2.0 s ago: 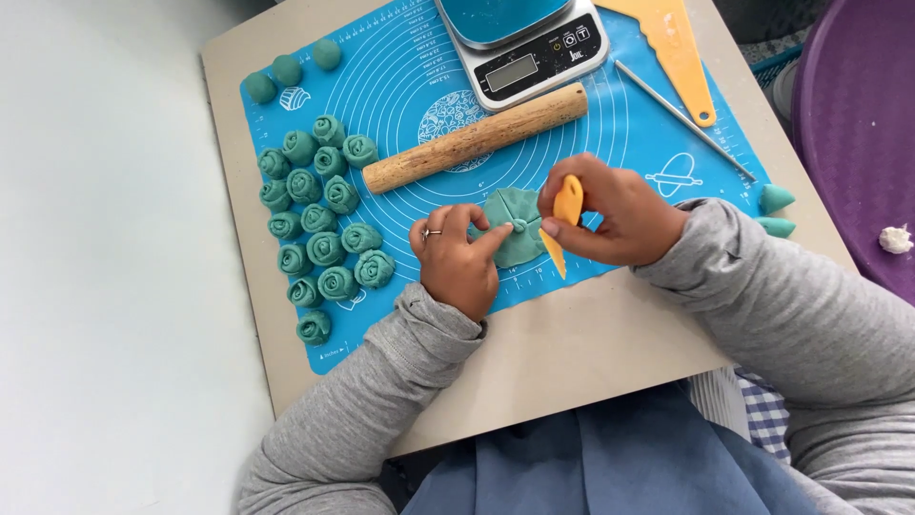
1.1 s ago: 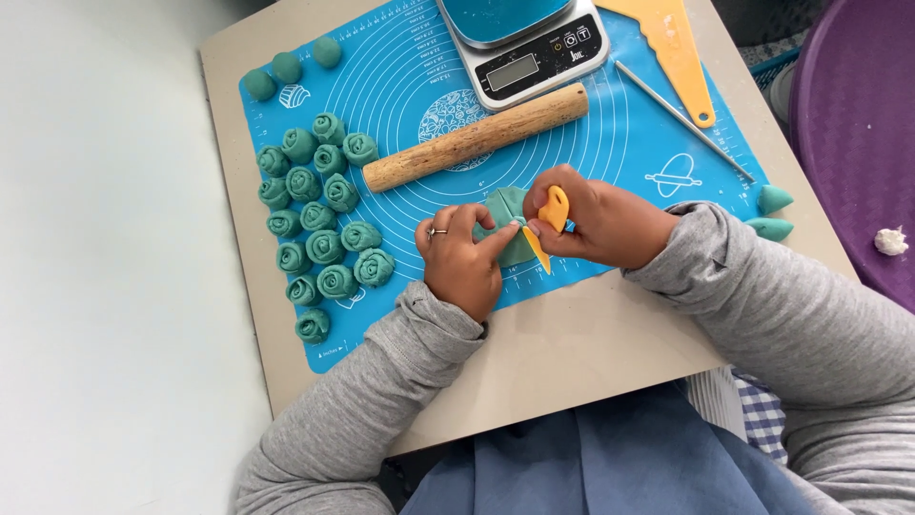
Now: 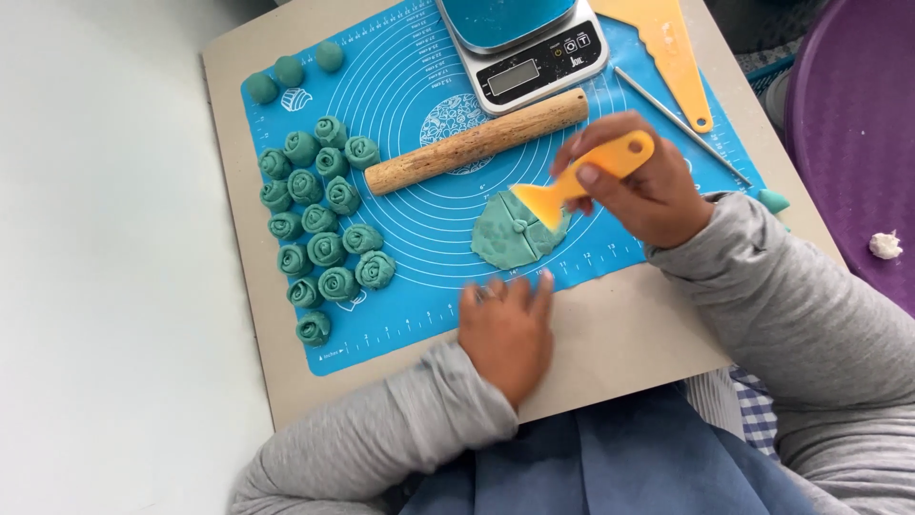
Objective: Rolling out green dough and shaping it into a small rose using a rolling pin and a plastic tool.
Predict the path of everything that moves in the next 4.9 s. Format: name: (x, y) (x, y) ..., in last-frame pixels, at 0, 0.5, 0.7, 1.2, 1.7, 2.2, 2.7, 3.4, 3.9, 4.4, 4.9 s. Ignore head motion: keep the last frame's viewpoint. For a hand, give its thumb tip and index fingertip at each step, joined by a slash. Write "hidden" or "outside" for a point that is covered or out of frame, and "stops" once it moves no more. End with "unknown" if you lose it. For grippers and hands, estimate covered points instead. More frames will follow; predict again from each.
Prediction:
small yellow plastic scraper: (579, 177) (531, 224) (526, 225) (511, 227) (484, 241) (457, 256) (528, 179) (627, 172) stops
flat green dough piece with rosebud center: (518, 226) (516, 229) (513, 229) (509, 232) (499, 245) (516, 225) (518, 232) (521, 227) stops
left hand: (538, 316)/(552, 275) (549, 309)/(523, 265) (547, 309)/(521, 266) (544, 308)/(523, 266) (546, 310)/(524, 285) (548, 307)/(527, 306) (548, 308)/(523, 262) (549, 297)/(514, 248) (539, 282)/(520, 244) (506, 251)/(506, 221) (506, 252)/(510, 222)
right hand: (586, 166)/(576, 153) (529, 221)/(536, 214) (523, 222)/(531, 217) (506, 228)/(514, 222) (484, 238)/(485, 238) (459, 250)/(458, 250) (540, 171)/(548, 155) (611, 150)/(616, 98) (592, 200)/(586, 193) (584, 227)/(573, 204) (570, 223)/(553, 207)

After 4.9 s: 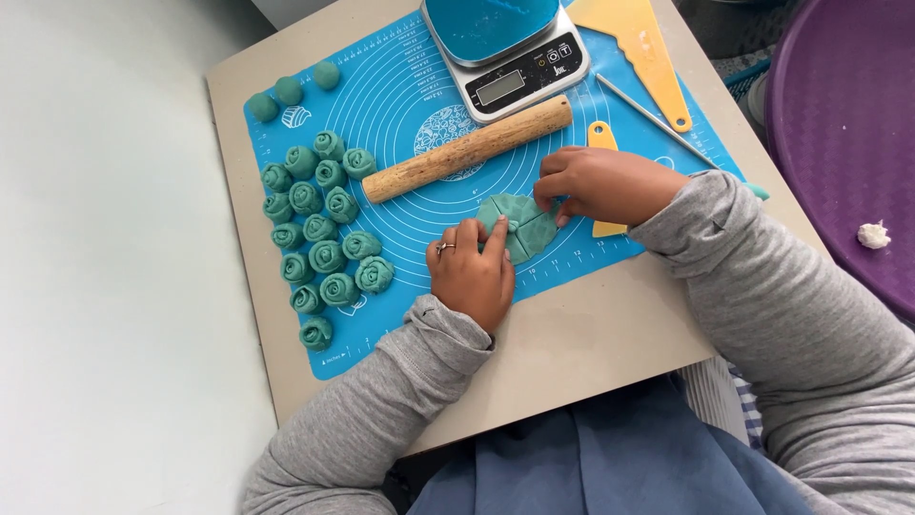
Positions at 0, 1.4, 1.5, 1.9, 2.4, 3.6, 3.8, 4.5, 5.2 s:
left hand: (499, 253)/(502, 224) (495, 258)/(505, 224) (498, 257)/(506, 225) (512, 254)/(505, 223) (522, 257)/(504, 226) (494, 229)/(496, 221) (495, 226)/(487, 227) (499, 230)/(508, 208) (507, 233)/(504, 191)
right hand: (559, 223)/(542, 208) (537, 209)/(530, 208) (537, 203)/(531, 204) (526, 198)/(521, 204) (519, 197)/(511, 201) (521, 228)/(513, 215) stops

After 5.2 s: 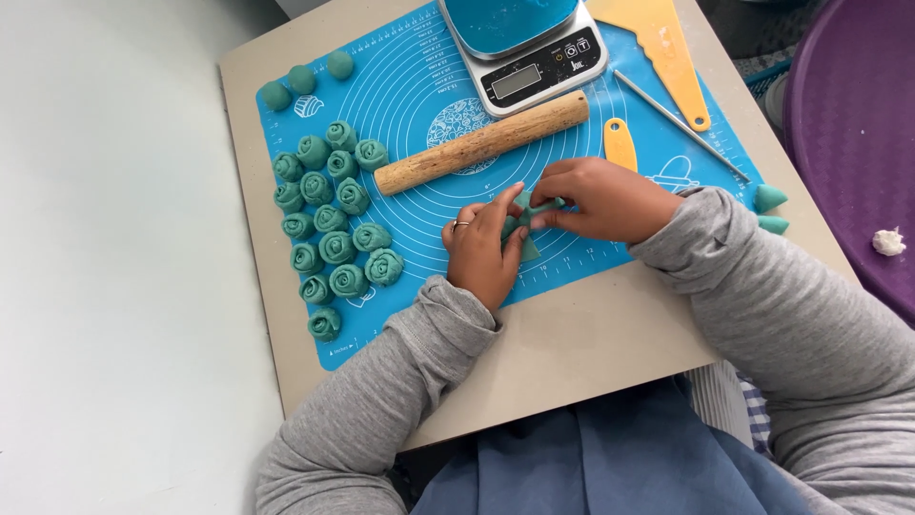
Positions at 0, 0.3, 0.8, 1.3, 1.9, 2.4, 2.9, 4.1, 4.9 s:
left hand: (520, 229)/(518, 186) (519, 229)/(520, 182) (518, 230)/(521, 185) (520, 231)/(518, 190) (519, 226)/(519, 187) (522, 228)/(514, 209) (520, 231)/(517, 217) (505, 255)/(493, 194) (512, 270)/(511, 221)
right hand: (541, 223)/(529, 205) (549, 199)/(535, 187) (543, 204)/(536, 198) (544, 219)/(532, 210) (544, 222)/(525, 204) (534, 230)/(527, 212) (530, 224)/(524, 212) (531, 228)/(527, 212) (528, 232)/(525, 215)

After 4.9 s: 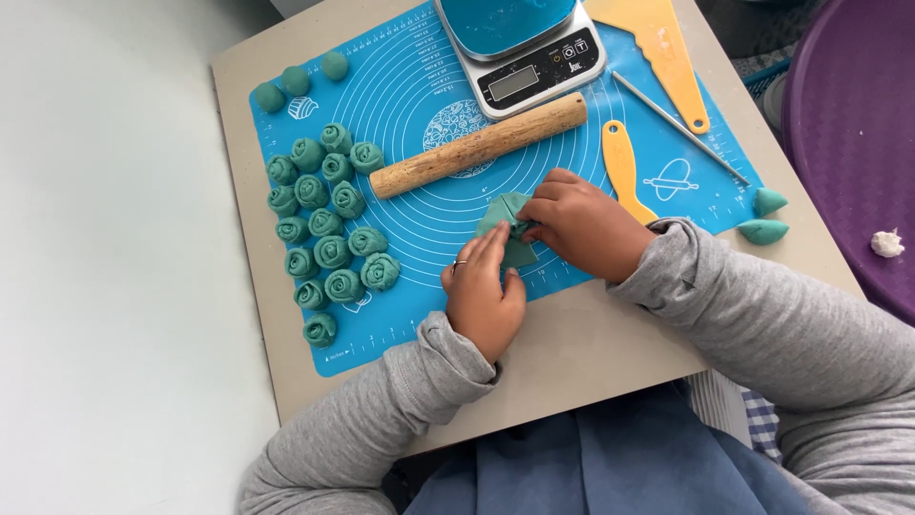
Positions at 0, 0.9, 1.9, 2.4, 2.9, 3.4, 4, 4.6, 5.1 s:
left hand: (510, 274)/(509, 224) (519, 303)/(522, 241) (538, 308)/(539, 257) (534, 301)/(540, 252) (536, 298)/(541, 253) (517, 278)/(523, 235) (487, 231)/(491, 202) (485, 232)/(486, 200) (501, 229)/(497, 200)
right hand: (526, 236)/(523, 218) (525, 234)/(524, 221) (525, 221)/(520, 221) (525, 222)/(522, 225) (558, 197)/(561, 188) (548, 209)/(554, 197) (547, 202)/(546, 195) (540, 203)/(535, 198) (537, 202)/(529, 200)

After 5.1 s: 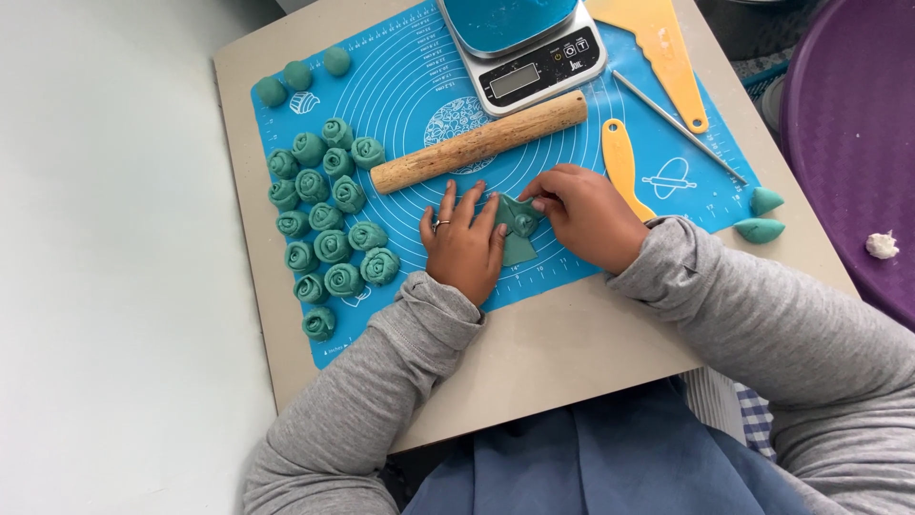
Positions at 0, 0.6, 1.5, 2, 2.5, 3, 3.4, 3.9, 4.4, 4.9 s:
left hand: (501, 225)/(497, 197) (521, 227)/(515, 173) (519, 218)/(518, 207) (520, 218)/(517, 210) (516, 218)/(515, 212) (517, 217)/(516, 212) (515, 221)/(514, 215) (519, 240)/(521, 225) (520, 231)/(515, 226) (514, 228)/(516, 229)
right hand: (536, 199)/(529, 197) (550, 210)/(531, 199) (548, 229)/(528, 206) (537, 229)/(528, 208) (541, 222)/(527, 208) (535, 223)/(524, 208) (532, 224)/(524, 208) (532, 219)/(527, 209) (548, 222)/(529, 208) (538, 235)/(524, 211)

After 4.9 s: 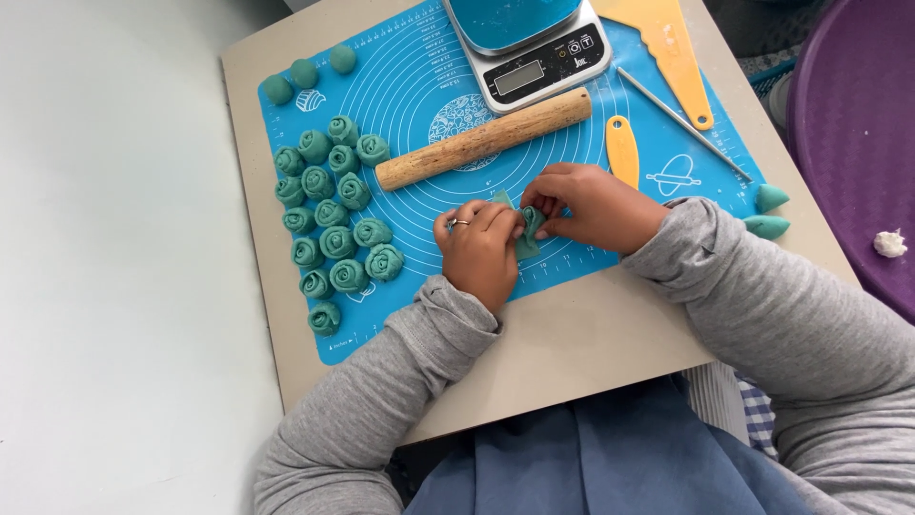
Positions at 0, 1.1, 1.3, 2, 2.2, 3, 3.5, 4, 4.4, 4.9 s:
left hand: (517, 225)/(519, 226) (518, 227)/(513, 206) (514, 226)/(514, 202) (520, 221)/(521, 217) (516, 227)/(513, 222) (518, 231)/(514, 228) (519, 229)/(517, 226) (515, 228)/(511, 217) stops
right hand: (541, 233)/(527, 208) (535, 221)/(528, 209) (533, 219)/(526, 209) (533, 227)/(520, 204) (532, 225)/(519, 206) (537, 228)/(520, 214) (528, 223)/(521, 216) (529, 214)/(527, 195) (522, 208)/(516, 192) (534, 229)/(526, 207)

